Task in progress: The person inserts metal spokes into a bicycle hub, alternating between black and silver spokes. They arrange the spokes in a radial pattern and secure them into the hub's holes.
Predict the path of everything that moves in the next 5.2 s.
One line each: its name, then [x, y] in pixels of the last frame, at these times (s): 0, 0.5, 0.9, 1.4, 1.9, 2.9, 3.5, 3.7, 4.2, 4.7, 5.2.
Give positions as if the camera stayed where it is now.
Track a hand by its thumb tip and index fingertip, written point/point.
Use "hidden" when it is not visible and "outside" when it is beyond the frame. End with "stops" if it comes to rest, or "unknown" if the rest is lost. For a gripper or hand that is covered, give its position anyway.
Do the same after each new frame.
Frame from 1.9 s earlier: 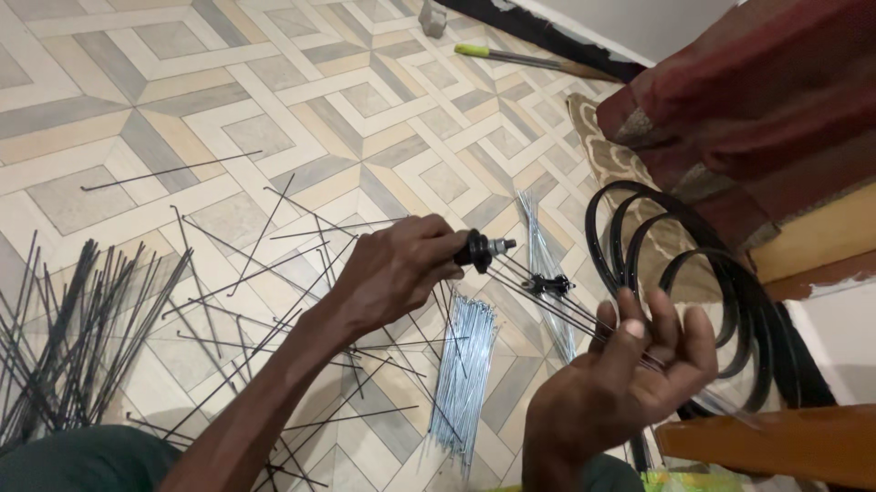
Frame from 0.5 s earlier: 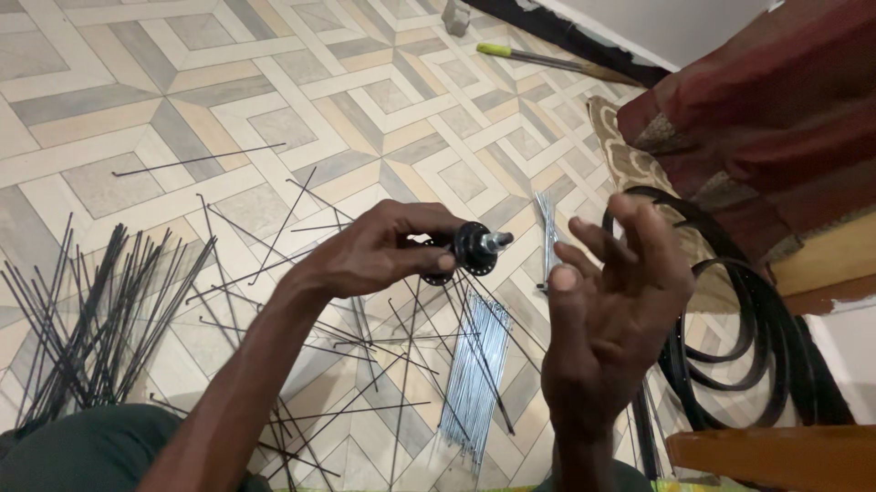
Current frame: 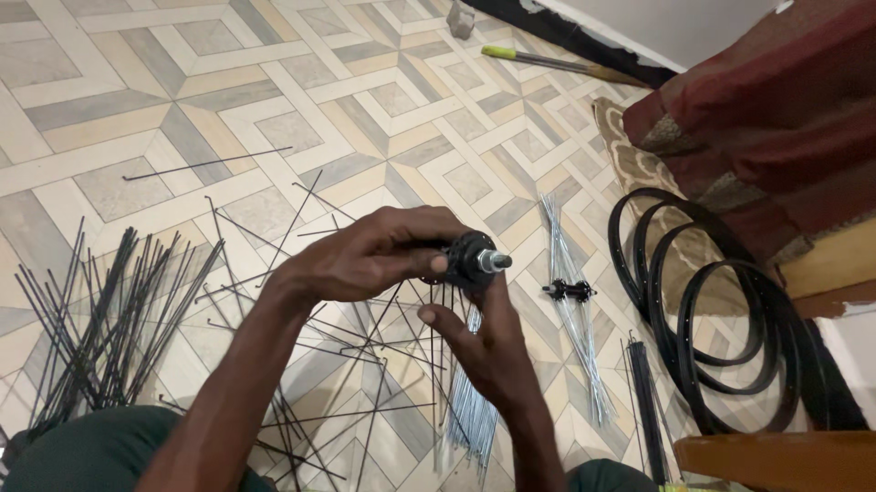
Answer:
black bicycle hub: [463, 262] [440, 221] [468, 268] [465, 253] [461, 259] [466, 237] [452, 234] [462, 261] [467, 248] [500, 337] [525, 388]
left hand: [446, 272]/[479, 250] [428, 221]/[460, 219] [461, 266]/[488, 253] [458, 258]/[487, 242] [449, 265]/[482, 255] [457, 246]/[476, 215] [451, 244]/[462, 218] [454, 272]/[473, 246] [453, 261]/[471, 232] [492, 301]/[510, 290] [326, 207]/[316, 194]
right hand: [425, 309]/[453, 254] [513, 405]/[482, 363] [648, 298]/[620, 280] [475, 293]/[469, 270] [509, 265]/[499, 264] [397, 363]/[431, 317] [393, 374]/[378, 364] [492, 279]/[504, 268] [518, 272]/[526, 245] [502, 321]/[491, 307] [508, 379]/[527, 374]

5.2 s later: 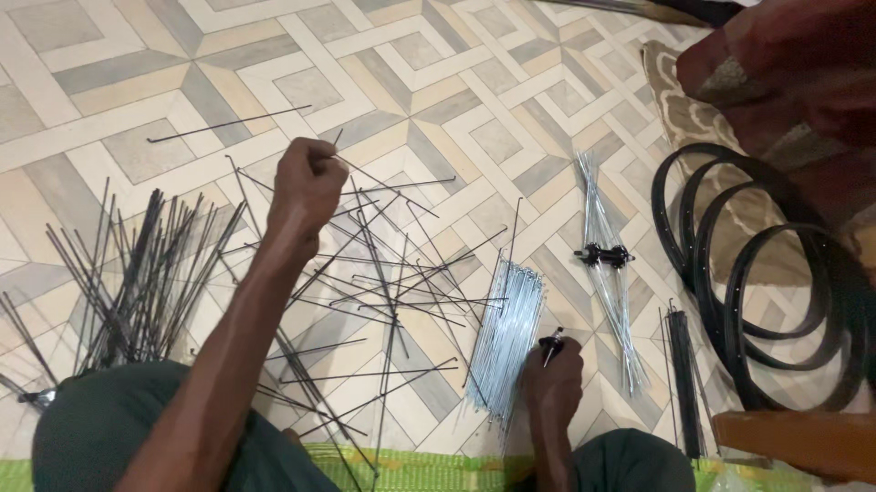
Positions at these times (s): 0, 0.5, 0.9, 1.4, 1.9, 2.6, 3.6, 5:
bunch of black spokes: [381, 284] [381, 284] [354, 259] [363, 260] [356, 269] [407, 236] [434, 220] [408, 252]
left hand: [343, 166]/[335, 153] [293, 217]/[230, 231] [348, 234]/[305, 211] [340, 220]/[332, 207] [334, 242]/[322, 231] [440, 272]/[447, 261] [467, 293]/[469, 272] [452, 282]/[468, 215]
right hand: [537, 346]/[557, 342] [420, 330]/[464, 278] [415, 299]/[429, 288] [369, 295]/[417, 269] [400, 295]/[403, 284] [429, 252]/[420, 237] [444, 230]/[443, 210] [437, 248]/[434, 238]

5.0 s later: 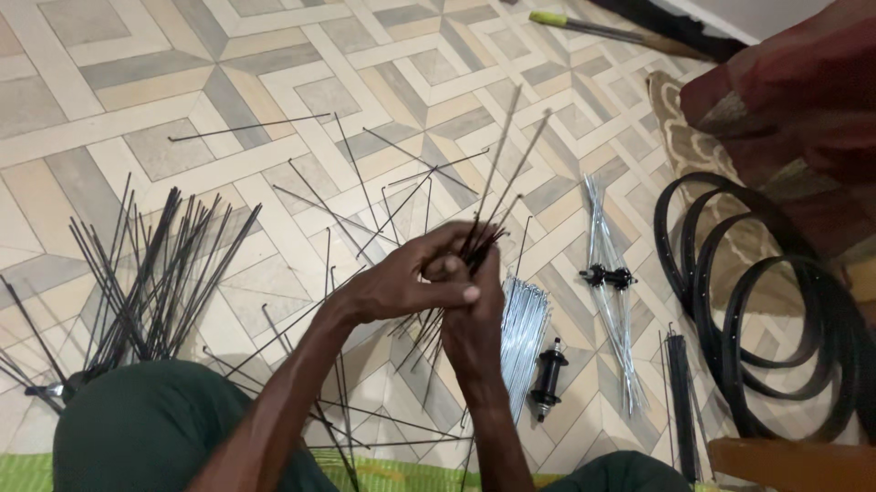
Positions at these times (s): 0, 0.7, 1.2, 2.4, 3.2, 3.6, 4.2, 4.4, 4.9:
bunch of black spokes: [463, 271] [453, 292] [452, 286] [335, 215] [393, 247] [410, 263] [396, 262] [394, 253] [415, 265]
left hand: [471, 298]/[485, 233] [478, 309]/[485, 236] [464, 292]/[467, 290] [361, 155]/[364, 208] [435, 211]/[418, 249] [466, 251]/[439, 247] [451, 230]/[450, 230] [445, 217]/[443, 224] [477, 254]/[445, 262]
right hand: [455, 263]/[450, 253] [451, 271]/[461, 250] [454, 256]/[472, 211] [362, 367]/[367, 350] [471, 300]/[460, 299] [440, 269]/[439, 253] [444, 244]/[441, 225] [468, 226]/[459, 218] [421, 291]/[435, 263]

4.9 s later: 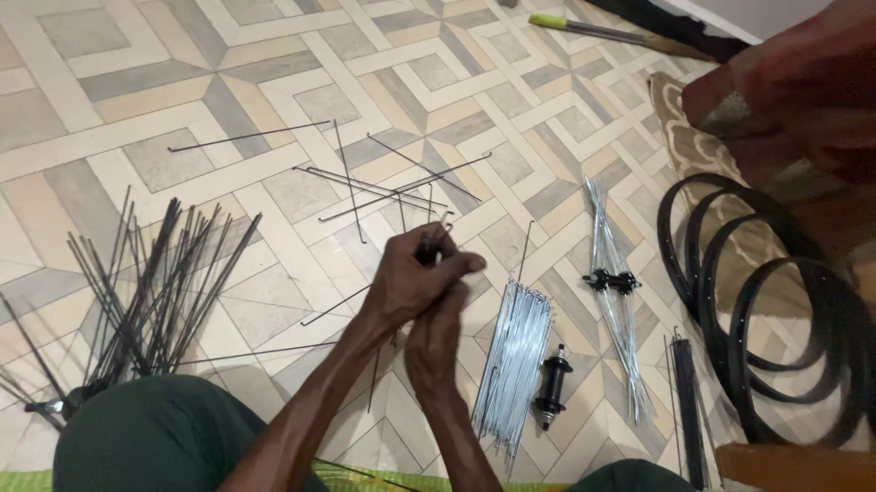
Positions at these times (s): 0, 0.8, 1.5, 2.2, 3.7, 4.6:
bunch of black spokes: [416, 273] [410, 272] [396, 258] [391, 254] [306, 230] [373, 219]
left hand: [479, 263]/[447, 270] [457, 235]/[421, 280] [440, 223]/[406, 269] [405, 197]/[410, 243] [286, 150]/[327, 191] [384, 170]/[403, 191]
right hand: [424, 299]/[437, 271] [419, 346]/[426, 326] [467, 452]/[477, 438] [510, 275]/[524, 264] [345, 197]/[390, 165] [448, 212]/[442, 210]

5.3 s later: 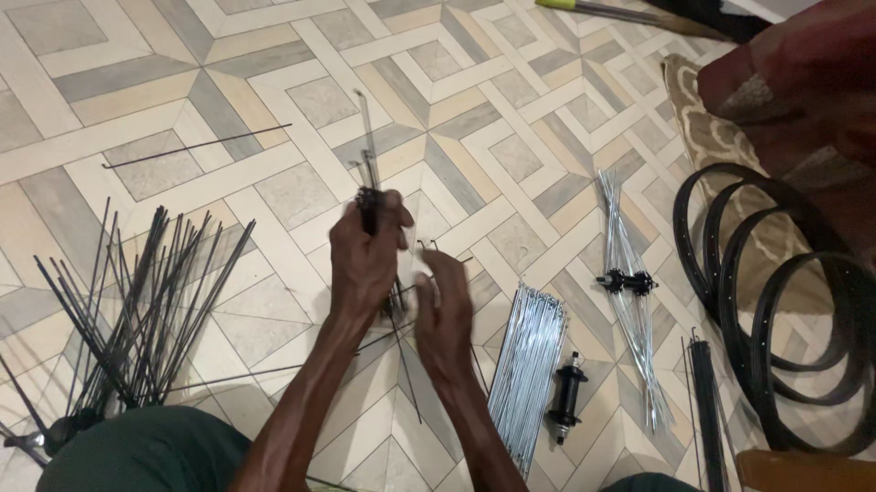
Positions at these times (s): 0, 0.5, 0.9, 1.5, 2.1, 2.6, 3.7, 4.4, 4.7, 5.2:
bunch of black spokes: [379, 249] [283, 221] [304, 216] [189, 205] [193, 210] [270, 226] [354, 261] [382, 308] [386, 309] [368, 306]
left hand: [393, 191]/[406, 220] [266, 138]/[309, 191] [335, 160]/[346, 205] [163, 126]/[233, 180] [161, 116]/[241, 186] [262, 148]/[303, 197] [369, 192]/[385, 240] [418, 257]/[400, 268] [412, 285]/[400, 277] [403, 244]/[395, 276]
right hand: [423, 281]/[426, 258] [363, 368]/[380, 299] [340, 381]/[322, 360] [444, 365]/[458, 329] [388, 297]/[431, 264] [440, 303]/[447, 292] [444, 313]/[465, 293] [441, 306]/[460, 285] [439, 312]/[456, 287] [391, 306]/[395, 281]

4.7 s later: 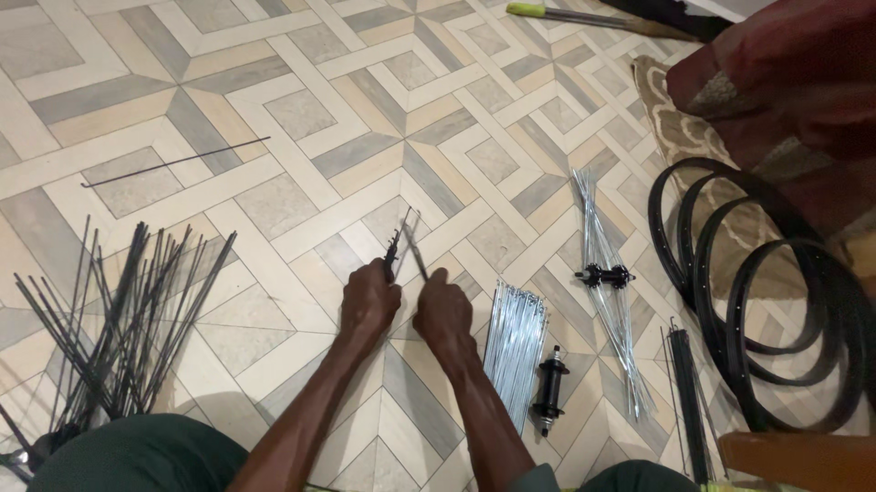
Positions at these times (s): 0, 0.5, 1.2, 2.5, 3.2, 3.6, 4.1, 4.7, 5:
bunch of black spokes: [372, 312] [352, 309] [424, 282] [392, 272] [390, 273] [393, 283] [362, 296] [244, 246] [247, 244]
single black spoke: [175, 161] [175, 161] [175, 161] [175, 161] [175, 161] [175, 161] [175, 161] [175, 161] [239, 163]
single black spoke: hidden hidden hidden [491, 358] [484, 355] [482, 351] [435, 326] hidden hidden
left hand: [397, 287]/[385, 279] [385, 246]/[380, 278] [480, 278]/[463, 275] [434, 235]/[416, 283] [428, 232]/[411, 280] [433, 239]/[420, 280] [380, 222]/[376, 261] [229, 172]/[268, 226] [237, 172]/[268, 217]
right hand: [425, 312]/[441, 287] [375, 308]/[379, 283] [386, 311]/[397, 269] [478, 376]/[486, 364] [461, 368]/[474, 355] [469, 362]/[471, 354] [431, 325]/[436, 306] [288, 173]/[278, 137] [287, 181]/[286, 167]

